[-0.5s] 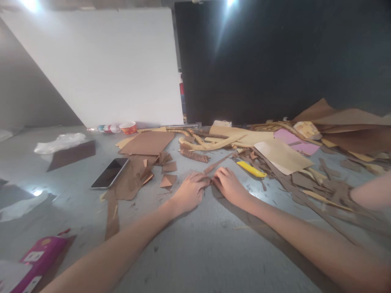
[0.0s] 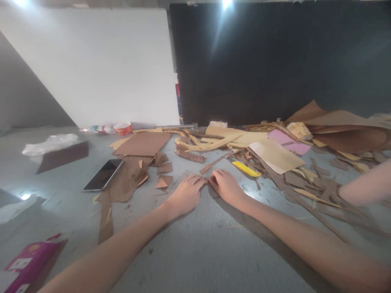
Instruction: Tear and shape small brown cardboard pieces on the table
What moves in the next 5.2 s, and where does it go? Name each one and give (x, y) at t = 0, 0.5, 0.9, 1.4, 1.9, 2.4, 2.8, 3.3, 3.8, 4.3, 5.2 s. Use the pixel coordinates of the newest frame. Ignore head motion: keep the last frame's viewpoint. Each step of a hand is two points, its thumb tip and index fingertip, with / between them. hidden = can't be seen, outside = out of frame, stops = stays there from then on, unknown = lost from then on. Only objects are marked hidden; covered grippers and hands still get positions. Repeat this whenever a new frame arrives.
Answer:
left hand: (197, 189)/(209, 186) (199, 191)/(209, 187) (199, 190)/(210, 184) (199, 190)/(209, 185) (199, 189)/(210, 183) (198, 191)/(209, 184) (198, 192)/(210, 185) (199, 191)/(211, 186) (198, 188)/(209, 188) (200, 185)/(207, 186) (201, 179)/(202, 188)
right hand: (209, 180)/(213, 182) (214, 175)/(217, 189) (212, 181)/(219, 196) (210, 181)/(211, 184) (209, 179)/(207, 182) (210, 182)/(210, 188) (215, 184)/(213, 189) (215, 185)/(215, 189) (208, 184)/(211, 183) (210, 185)/(211, 186) (207, 182)/(208, 187)

